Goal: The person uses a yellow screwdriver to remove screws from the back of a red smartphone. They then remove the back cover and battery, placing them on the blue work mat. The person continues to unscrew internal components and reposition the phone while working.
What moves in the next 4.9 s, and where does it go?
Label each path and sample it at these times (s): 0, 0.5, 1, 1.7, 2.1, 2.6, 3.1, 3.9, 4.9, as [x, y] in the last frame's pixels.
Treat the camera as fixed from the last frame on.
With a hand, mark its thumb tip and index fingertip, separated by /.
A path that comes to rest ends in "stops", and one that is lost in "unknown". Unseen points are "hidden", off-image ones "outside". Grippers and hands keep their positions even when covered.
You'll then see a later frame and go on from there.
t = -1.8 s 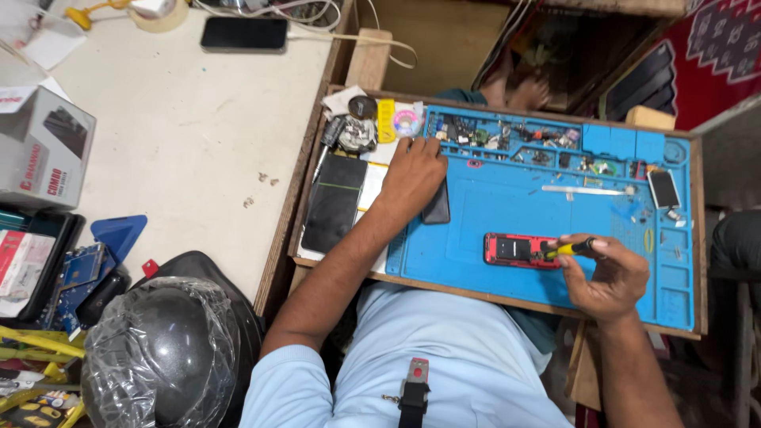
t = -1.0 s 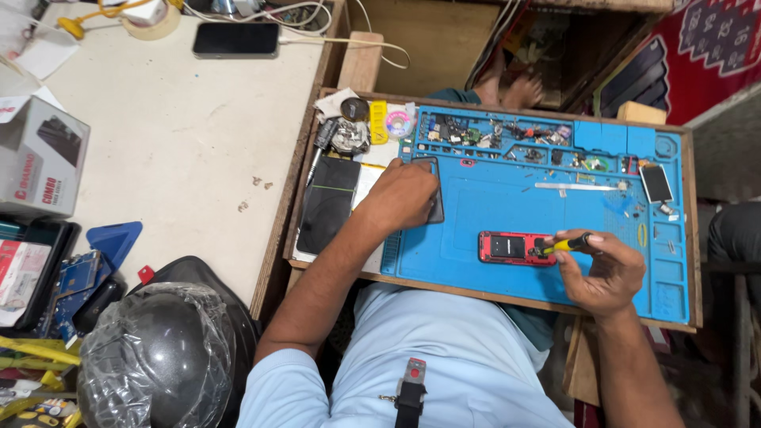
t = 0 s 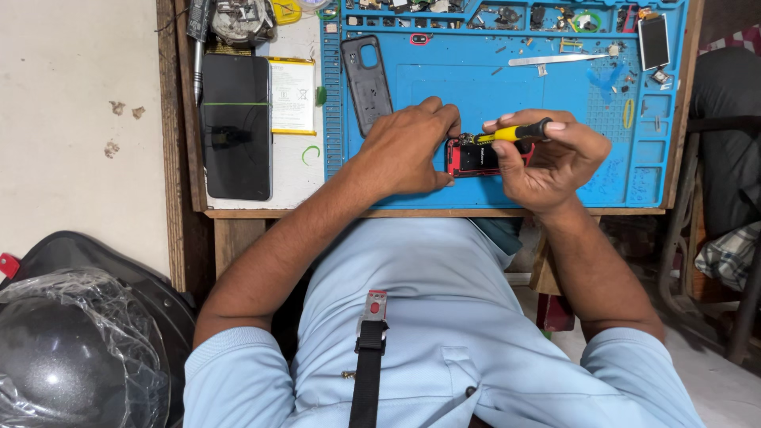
red mobile phone: [489, 157] [487, 154] [479, 157] [473, 155] [481, 149] [478, 151] [479, 149] [481, 154] [493, 170]
yellow and black screwdriver: [508, 134] [482, 126] [484, 116] [472, 122] [471, 114] [476, 117] [482, 118] [490, 119] [529, 132]
left hand: [447, 188]/[446, 138] [451, 184]/[450, 132] [449, 180]/[447, 130] [446, 179]/[451, 121] [447, 178]/[441, 131] [447, 175]/[441, 130] [448, 176]/[443, 129] [448, 178]/[444, 128] [358, 98]/[360, 93]
right hand: [496, 144]/[549, 130] [471, 135]/[504, 116] [465, 129]/[505, 100] [467, 144]/[496, 111] [464, 134]/[495, 106] [480, 120]/[497, 98] [464, 132]/[496, 102] [484, 127]/[522, 103] [517, 144]/[572, 123]

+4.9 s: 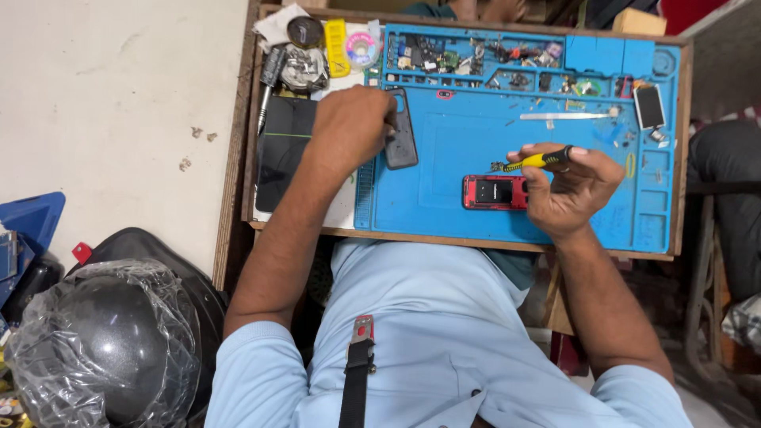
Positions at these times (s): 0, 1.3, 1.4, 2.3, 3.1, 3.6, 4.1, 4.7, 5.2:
yellow and black screwdriver: [535, 160] [493, 191] [491, 195] [484, 197] stops
left hand: [385, 126]/[387, 121] [450, 219]/[475, 174] [449, 216]/[476, 175] [452, 218]/[485, 179] [443, 211]/[472, 175] [449, 214]/[476, 173] [448, 216]/[472, 179] [444, 223]/[471, 183] [445, 223]/[472, 184]
right hand: [524, 171]/[573, 153] [486, 198]/[513, 183] [485, 200]/[508, 186] [481, 207]/[496, 199] [485, 199]/[502, 187] [474, 206]/[503, 185] [477, 206]/[502, 186] [479, 216]/[512, 187] [473, 224]/[502, 191]

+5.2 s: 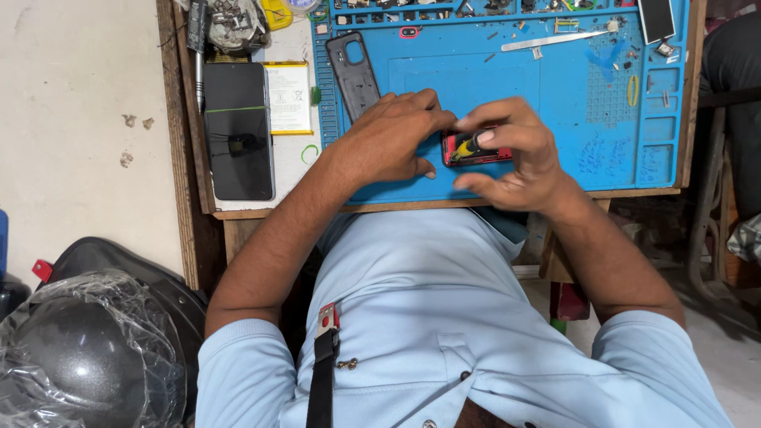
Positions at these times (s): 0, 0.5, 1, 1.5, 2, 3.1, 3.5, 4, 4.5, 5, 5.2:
red mobile phone: [485, 146] [487, 149] [484, 145] [485, 145] [487, 141] [483, 154] [483, 141] [486, 144] [477, 116] [374, 9] [321, 7]
yellow and black screwdriver: [467, 147] [468, 148] [480, 150] [478, 147] [472, 158] [471, 165] [478, 147] [604, 80] [579, 78] [563, 95] [554, 105]
left hand: [430, 179]/[457, 130] [430, 181]/[456, 128] [430, 184]/[459, 128] [433, 183]/[455, 136] [432, 185]/[455, 137] [428, 185]/[455, 142] [428, 178]/[456, 128] [472, 172]/[472, 125] [468, 156]/[468, 88] [382, 32]/outside [325, 2]/outside
right hand: [459, 183]/[489, 142] [464, 168]/[488, 133] [484, 157]/[517, 131] [475, 157]/[500, 130] [470, 166]/[492, 146] [467, 167]/[492, 152] [475, 153]/[504, 127] [594, 74]/[635, 49] [564, 76]/[573, 44] [536, 104]/[539, 63] [454, 136]/[453, 83]

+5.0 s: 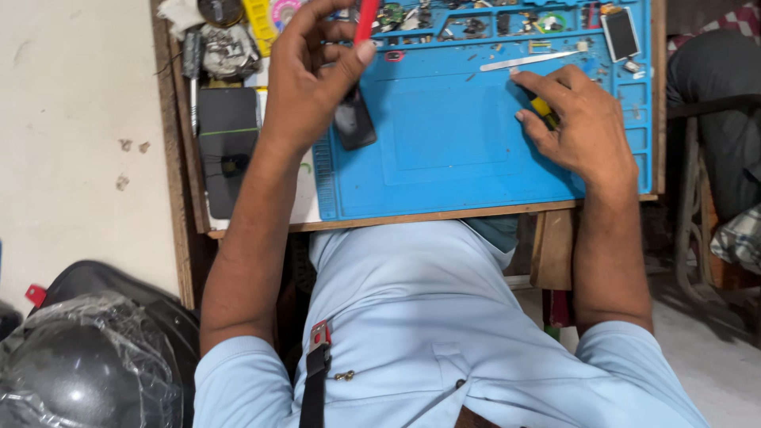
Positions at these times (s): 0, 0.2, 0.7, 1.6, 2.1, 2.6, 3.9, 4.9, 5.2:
red mobile phone: [363, 33] [312, 33] [276, 49] [285, 15] outside outside hidden [419, 63] [438, 79]
black phone battery: hidden hidden hidden hidden hidden hidden hidden [414, 82] [436, 98]
dark grey phone back cover: [353, 113] [353, 113] [337, 120] [352, 103] hidden hidden [374, 86] stops
left hand: [371, 55]/[352, 4] [317, 29]/[316, 20] [270, 25]/[274, 19] [271, 54]/[264, 16] unknown
right hand: [518, 117]/[519, 79] [442, 149]/[439, 99] [371, 170]/[367, 125] [375, 159]/[380, 134] [290, 134]/[292, 113] [330, 108]/[332, 92] [363, 86]/[361, 68] [482, 81]/[483, 72] [510, 75]/[495, 70]

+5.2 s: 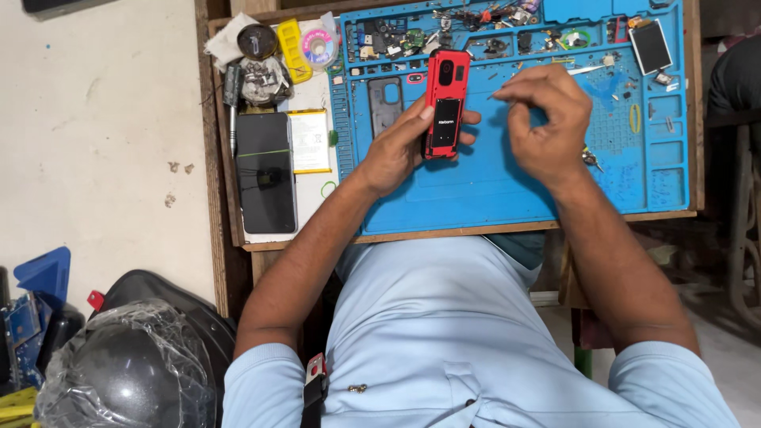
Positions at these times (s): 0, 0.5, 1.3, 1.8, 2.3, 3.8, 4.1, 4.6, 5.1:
red mobile phone: [446, 105] [465, 119] [456, 106] [466, 106] [458, 104] [432, 100] [439, 101] stops
black phone battery: [445, 122] [461, 137] [454, 125] [462, 124] [454, 125] [545, 96] [553, 91] [592, 63] [574, 79]
left hand: [424, 103]/[457, 91] [457, 127]/[476, 94] [447, 110]/[465, 79] [450, 113]/[471, 84] [444, 115]/[460, 80] [400, 88]/[448, 91] [414, 87]/[449, 83] [399, 89]/[453, 87] [409, 95]/[455, 90]
right hand: [518, 98]/[501, 94] [476, 122]/[477, 111] [469, 130]/[470, 122] [478, 105]/[478, 97] [470, 110]/[471, 103] [567, 88]/[576, 81] [574, 76]/[584, 67] [616, 52]/[628, 43] [606, 73]/[606, 59]

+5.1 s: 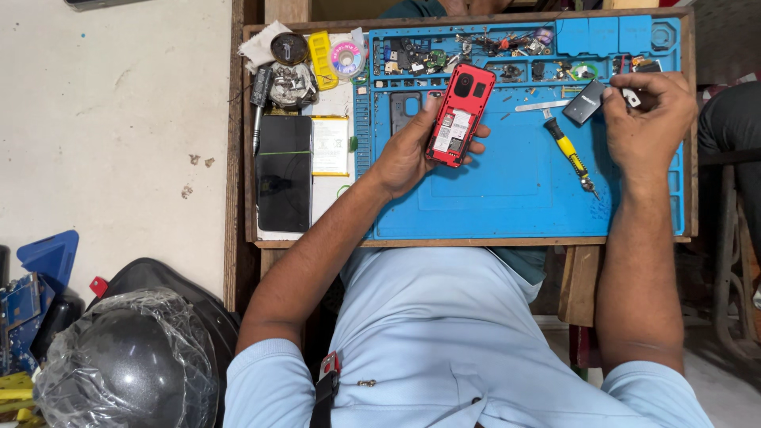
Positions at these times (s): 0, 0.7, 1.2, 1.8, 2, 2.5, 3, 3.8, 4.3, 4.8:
red mobile phone: [460, 115] [464, 129] stops
left hand: [432, 104]/[474, 104] [454, 145]/[472, 117] [457, 160]/[466, 109] [460, 166]/[464, 107] stops
right hand: [615, 99]/[616, 86] [562, 108]/[570, 83] [487, 147]/[488, 137] [467, 153]/[470, 146] stops

